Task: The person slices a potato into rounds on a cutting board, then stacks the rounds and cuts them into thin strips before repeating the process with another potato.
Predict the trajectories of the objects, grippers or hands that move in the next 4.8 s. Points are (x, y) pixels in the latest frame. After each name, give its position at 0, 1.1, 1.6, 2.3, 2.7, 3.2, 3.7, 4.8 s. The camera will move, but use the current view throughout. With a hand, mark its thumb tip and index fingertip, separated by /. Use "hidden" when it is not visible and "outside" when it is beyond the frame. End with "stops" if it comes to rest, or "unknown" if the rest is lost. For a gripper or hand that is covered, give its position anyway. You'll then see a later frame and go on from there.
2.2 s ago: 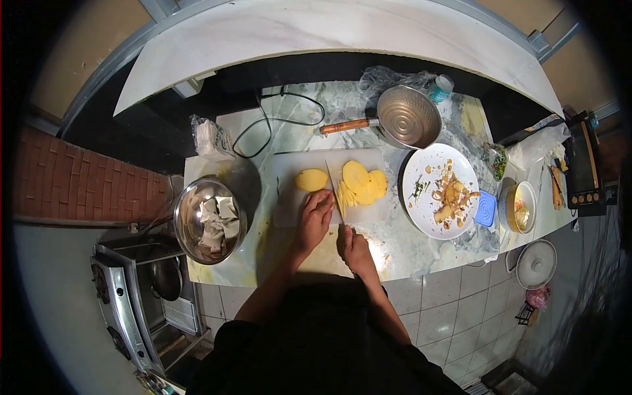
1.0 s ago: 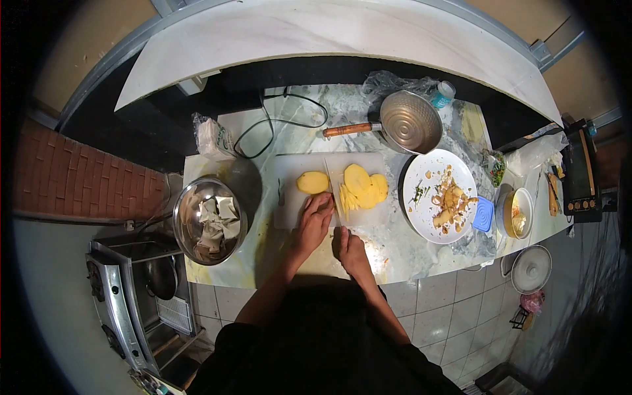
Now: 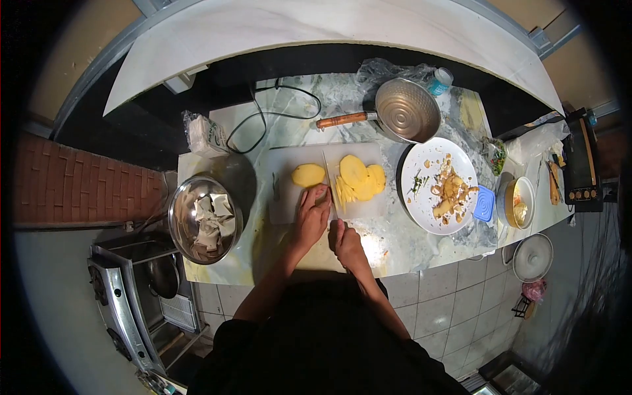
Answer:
peeled potato half: (308, 175) (308, 175) (308, 175) (308, 175) (310, 175) (312, 176) (309, 179) (305, 189)
small peeled potato piece: (331, 197) (327, 198) (322, 200) (323, 183) hidden hidden hidden hidden
left hand: (328, 205)/(332, 193) (327, 202)/(329, 189) (326, 200)/(326, 190) (330, 193)/(324, 173) (338, 176)/(333, 159) (314, 187)/(312, 165) (314, 190)/(307, 169) (297, 186)/(302, 169)

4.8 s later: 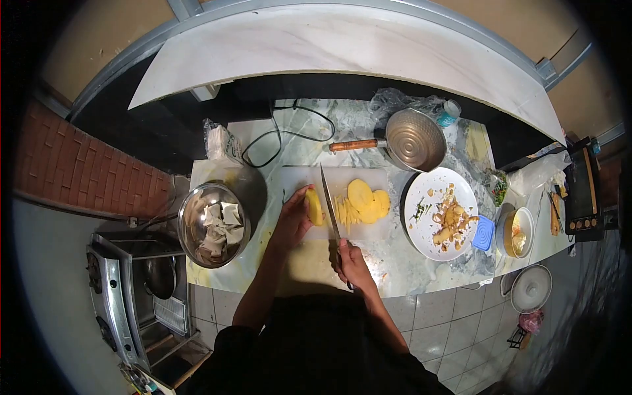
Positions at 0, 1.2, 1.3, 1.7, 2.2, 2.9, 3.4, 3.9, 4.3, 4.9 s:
kitchen knife: (333, 218) (345, 212) (345, 212) (344, 213) (340, 215) (344, 216) (347, 223) (343, 222) stops
peeled potato half: (313, 206) (329, 218) (329, 218) (329, 217) (330, 220) (333, 231) (330, 229) (330, 232) (331, 234) (332, 228)
left hand: (307, 203)/(312, 188) (328, 221)/(323, 195) (328, 221)/(322, 194) (326, 222)/(322, 194) (327, 229)/(325, 198) (323, 226)/(329, 201) (306, 213)/(320, 208) (311, 217)/(322, 214) (313, 214)/(325, 216) (307, 214)/(325, 212)
right hand: (343, 241)/(341, 264) (352, 250)/(345, 267) (353, 251)/(345, 267) (351, 253)/(344, 268) (346, 257)/(344, 262) (349, 260)/(344, 260) (352, 264)/(343, 272) (352, 266)/(343, 279) (349, 267)/(345, 278) (353, 264)/(345, 283)

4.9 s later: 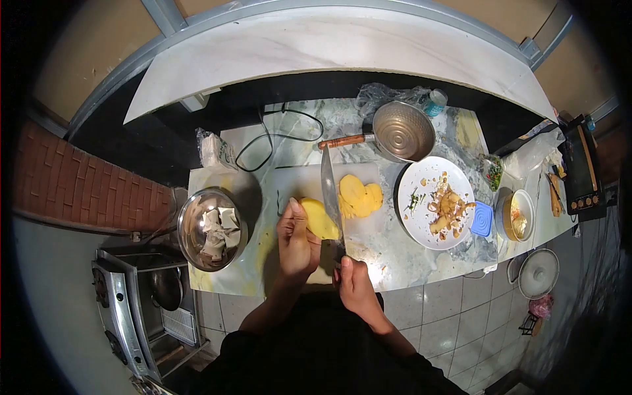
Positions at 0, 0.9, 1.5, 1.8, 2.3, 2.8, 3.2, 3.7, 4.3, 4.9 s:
kitchen knife: (334, 211) (344, 196) (339, 201) (336, 206) (340, 197) (329, 203) (345, 196) (339, 197) (337, 191) (324, 205)
peeled potato half: (319, 219) (331, 219) (329, 217) (328, 214) (333, 220) (325, 213) (340, 219) (339, 220) (336, 211) (315, 204)
left hand: (295, 208)/(313, 205) (326, 216)/(330, 200) (316, 213)/(322, 199) (313, 210)/(320, 198) (317, 218)/(324, 204) (307, 211)/(315, 196) (327, 216)/(331, 204) (322, 216)/(333, 207) (320, 212)/(331, 205) (310, 208)/(319, 196)
right hand: (345, 255)/(340, 276) (356, 239)/(348, 265) (350, 244)/(343, 270) (348, 247)/(340, 273) (350, 242)/(341, 267) (346, 246)/(338, 272) (356, 237)/(346, 263) (351, 239)/(342, 264) (353, 235)/(344, 261) (341, 245)/(340, 263)

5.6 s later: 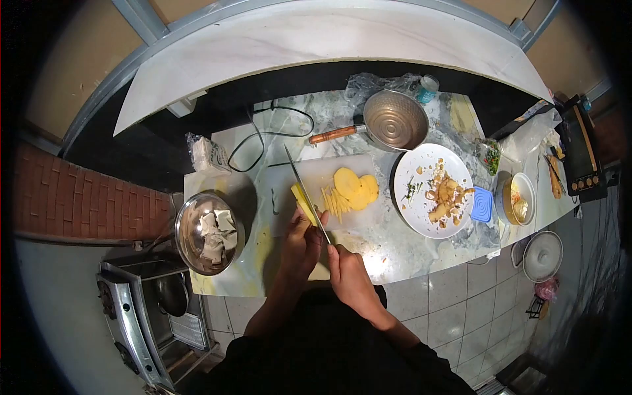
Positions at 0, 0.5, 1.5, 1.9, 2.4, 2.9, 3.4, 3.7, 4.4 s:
left hand: (301, 212)/(311, 204) (313, 207)/(327, 200) (310, 211)/(301, 191) (312, 212)/(305, 193) (313, 209)/(305, 192) (313, 208)/(307, 193) (297, 202)/(301, 191) (292, 193)/(305, 184) (296, 205)/(310, 194)
right hand: (332, 246)/(333, 259) (333, 229)/(334, 241) (322, 224)/(326, 233) (326, 229)/(328, 231) (330, 234)/(336, 247) (329, 234)/(335, 241) (330, 233)/(335, 253) (332, 235)/(337, 258) (332, 238)/(330, 250)

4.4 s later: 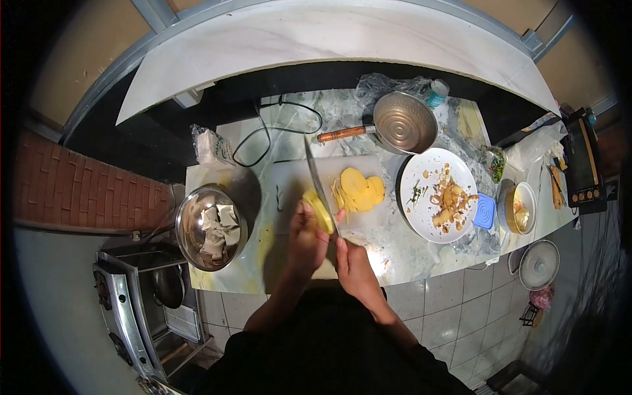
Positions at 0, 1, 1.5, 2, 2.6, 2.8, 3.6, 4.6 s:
peeled potato half: (318, 211) (311, 200) (307, 201) (318, 211) (315, 211) (316, 211) (324, 213) (332, 214)
left hand: (304, 205)/(318, 194) (302, 196)/(311, 181) (291, 192)/(297, 177) (304, 194)/(313, 190) (294, 200)/(311, 195) (294, 202)/(311, 199) (301, 207)/(322, 203) (310, 211)/(326, 205)
right hand: (339, 239)/(336, 251) (344, 248)/(344, 264) (343, 250)/(344, 266) (346, 251)/(345, 266) (342, 248)/(341, 264) (344, 247)/(342, 263) (344, 237)/(341, 258) (346, 241)/(342, 258)

